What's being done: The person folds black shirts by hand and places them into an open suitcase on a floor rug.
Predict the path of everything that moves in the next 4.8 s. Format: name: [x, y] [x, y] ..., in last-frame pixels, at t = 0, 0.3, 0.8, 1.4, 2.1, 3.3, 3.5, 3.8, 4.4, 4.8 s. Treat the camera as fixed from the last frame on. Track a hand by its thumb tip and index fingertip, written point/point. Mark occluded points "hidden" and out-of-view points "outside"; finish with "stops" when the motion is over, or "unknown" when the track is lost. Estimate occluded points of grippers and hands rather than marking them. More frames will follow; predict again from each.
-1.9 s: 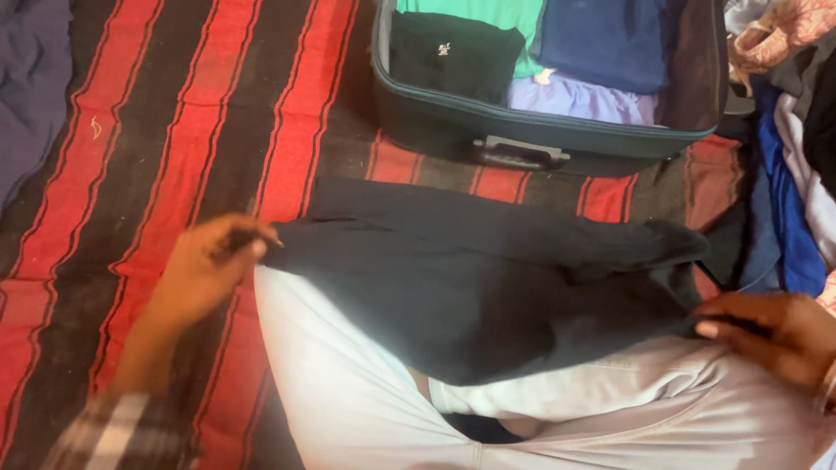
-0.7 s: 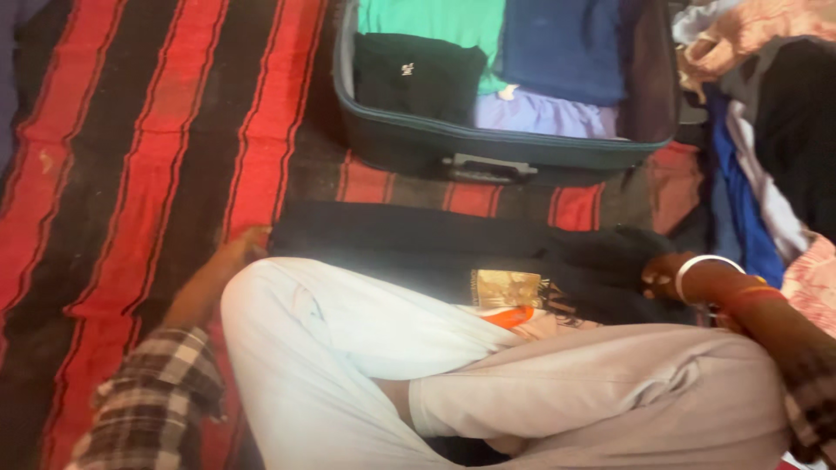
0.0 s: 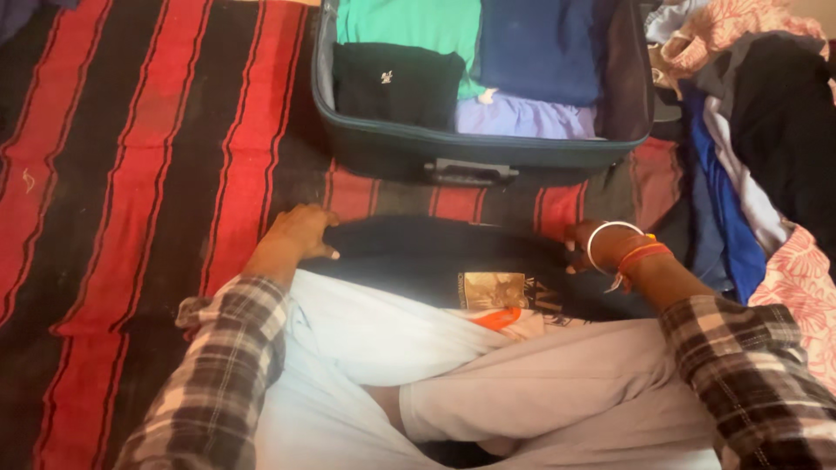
black T-shirt with gold print: [457, 258] [457, 259] [456, 255] [444, 229] [447, 234] [452, 235] [450, 234] [452, 233] stops
left hand: [333, 260]/[336, 222] [336, 266]/[329, 219] [335, 242]/[328, 213] [356, 242]/[365, 219] [473, 288]/[487, 284] [407, 247]/[408, 229] [387, 245]/[388, 210] [368, 224]/[363, 207] [296, 209]/[291, 197] [290, 203]/[264, 176]
right hand: [575, 273]/[566, 243] [577, 278]/[571, 242] [577, 263]/[576, 229] [617, 242]/[613, 219] [628, 238]/[628, 229] [587, 229]/[591, 216] [585, 239]/[587, 224] [590, 231]/[592, 219] [602, 233]/[608, 223] [620, 236]/[622, 216]

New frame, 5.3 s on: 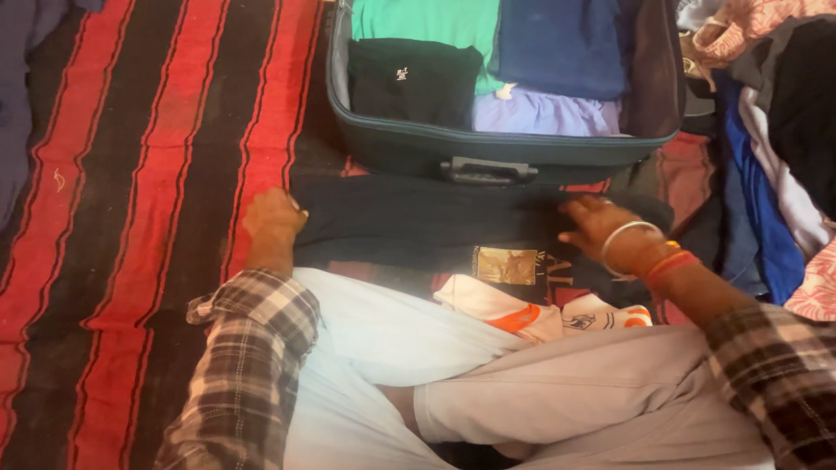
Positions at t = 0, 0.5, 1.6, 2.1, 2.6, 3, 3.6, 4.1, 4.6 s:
black T-shirt with gold print: [481, 228] [479, 225] [486, 236] [488, 234] [484, 234] [468, 233] [466, 233] [461, 230] [461, 225]
left hand: [307, 214]/[290, 197] [307, 191]/[300, 176] [320, 220]/[286, 209] [294, 238]/[270, 228] [367, 263]/[371, 191] [350, 267]/[359, 186] [406, 188]/[404, 187] [455, 226]/[450, 205] [461, 259]/[468, 211]
right hand: [566, 237]/[568, 209] [552, 207]/[557, 189] [508, 285]/[508, 274] [517, 287]/[500, 272] [512, 275]/[498, 226] [639, 242]/[644, 205] [639, 226]/[659, 198] [633, 229]/[643, 229] [637, 233]/[646, 206]

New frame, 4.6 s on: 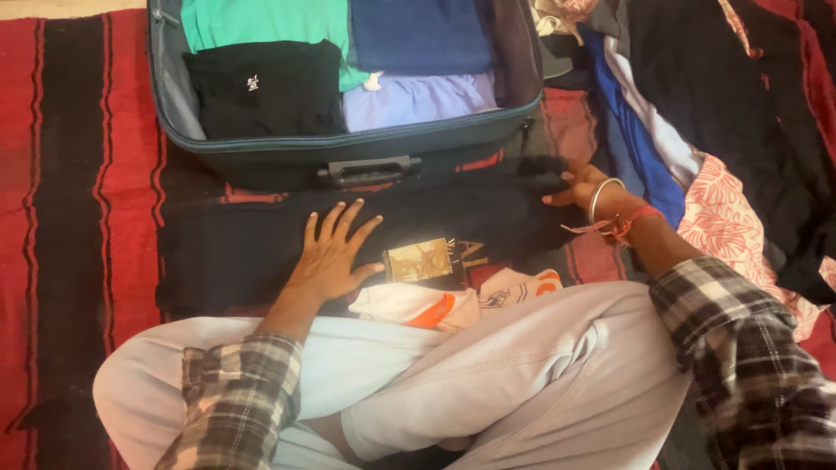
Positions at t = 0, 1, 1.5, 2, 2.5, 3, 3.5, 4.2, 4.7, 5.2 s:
black T-shirt with gold print: [376, 232] [390, 240] [395, 237] [396, 238] [392, 237] [399, 237] [394, 241] [399, 235] [403, 236] [406, 236]
left hand: [380, 269]/[377, 218] [282, 244]/[275, 204] [263, 223]/[221, 188] [275, 219]/[259, 194] [264, 202]/[255, 191] [225, 221]/[215, 200] [303, 292]/[289, 205] [229, 233]/[188, 195] [206, 226]/[193, 205] [217, 219]/[183, 213]
right hand: [547, 206]/[553, 177] [427, 257]/[405, 214] [348, 279]/[338, 218] [329, 285]/[325, 228] [328, 272]/[324, 226] [361, 243]/[359, 206] [378, 237]/[391, 196] [387, 232]/[392, 197] [358, 254]/[354, 224] [389, 246]/[371, 225]

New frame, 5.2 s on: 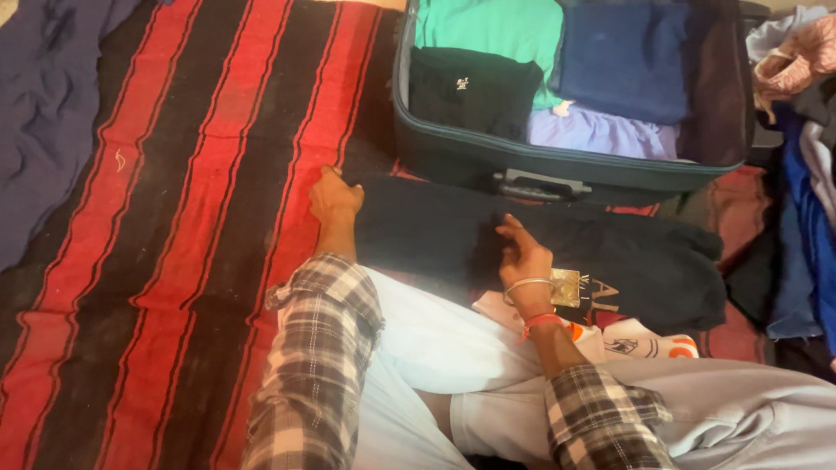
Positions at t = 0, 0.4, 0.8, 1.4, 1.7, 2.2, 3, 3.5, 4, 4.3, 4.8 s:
black T-shirt with gold print: [529, 248] [529, 246] [536, 250] [567, 257] [568, 255] [571, 253] [572, 256] [573, 255] [575, 260] [574, 258] [566, 256]
left hand: [360, 186]/[335, 173] [362, 182]/[345, 174] [399, 176]/[372, 155] [453, 227]/[444, 210] [467, 222]/[479, 186] [476, 190]/[472, 183] [472, 251]/[493, 202] [445, 217]/[410, 184] [431, 223]/[419, 225] [431, 218]/[420, 220] [429, 183]/[419, 185]
right hand: [512, 252]/[501, 228] [515, 252]/[509, 228] [491, 236]/[483, 228] [475, 243]/[483, 230] [476, 248]/[492, 229] [472, 270]/[489, 269] [468, 283]/[486, 230] [465, 272]/[490, 232] [447, 236]/[441, 203] [440, 233]/[443, 199] [439, 295]/[428, 251]

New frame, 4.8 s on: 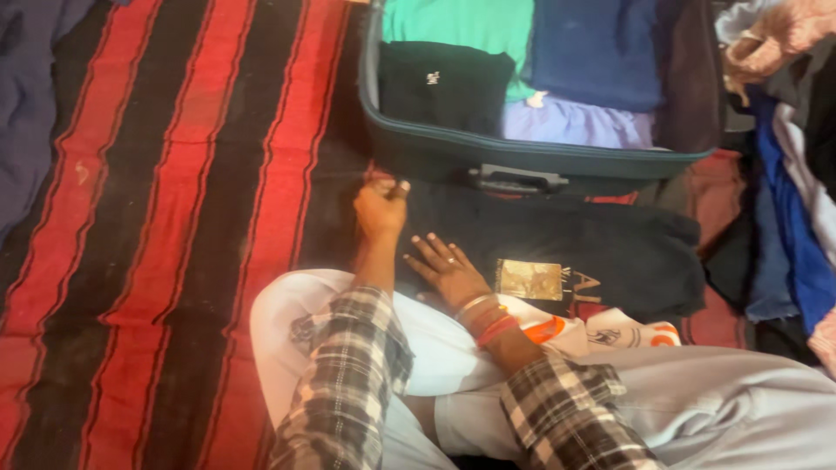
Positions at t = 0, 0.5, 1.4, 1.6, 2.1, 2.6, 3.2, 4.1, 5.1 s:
black T-shirt with gold print: [542, 253] [538, 252] [586, 245] [587, 244] [583, 251] [583, 253] [565, 252] [530, 248] [524, 244]
left hand: [403, 185]/[393, 186] [412, 222]/[389, 216] [547, 257]/[540, 232] [559, 266]/[553, 222] [578, 272]/[570, 218] [628, 301]/[631, 245] [645, 301]/[651, 291] [553, 260]/[519, 231] [508, 269]/[506, 244]
right hand: [418, 298]/[406, 254] [424, 279]/[438, 232] [552, 233]/[553, 240] [564, 233]/[568, 235] [655, 212]/[660, 194] [668, 253]/[680, 214] [660, 252]/[668, 227] [568, 213]/[565, 198] [558, 237]/[561, 228]

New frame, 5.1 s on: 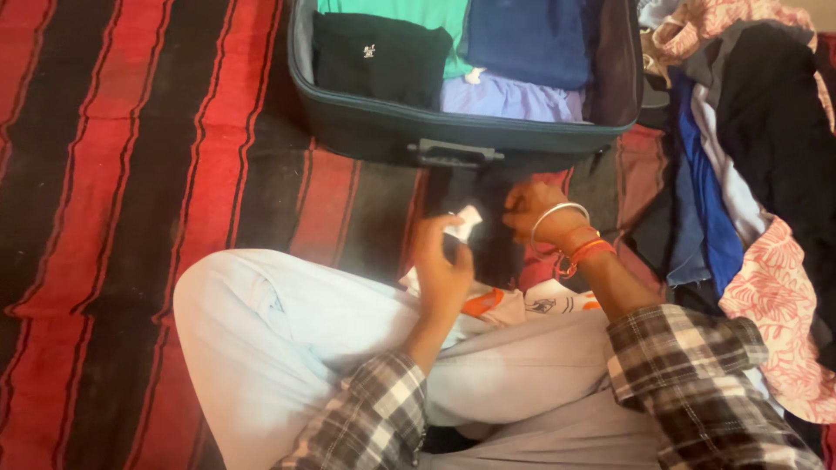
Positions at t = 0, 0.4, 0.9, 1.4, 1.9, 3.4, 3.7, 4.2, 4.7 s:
black T-shirt with gold print: [477, 225] [474, 227] [470, 226] [443, 231] [447, 234] [440, 221] stops
left hand: [460, 247]/[458, 223] [465, 252]/[417, 224] [439, 224]/[439, 204] [407, 205]/[382, 181] [416, 220]/[404, 212] [441, 224]/[423, 183] [415, 237]/[371, 208] [386, 228]/[377, 227] [399, 258]/[391, 240]
right hand: [509, 219]/[512, 211] [505, 225]/[502, 216] [500, 217]/[504, 171] [484, 230]/[493, 188] [479, 211]/[484, 193] [463, 210]/[478, 180] [478, 219]/[501, 207] [483, 225]/[501, 220] [481, 228]/[501, 221]

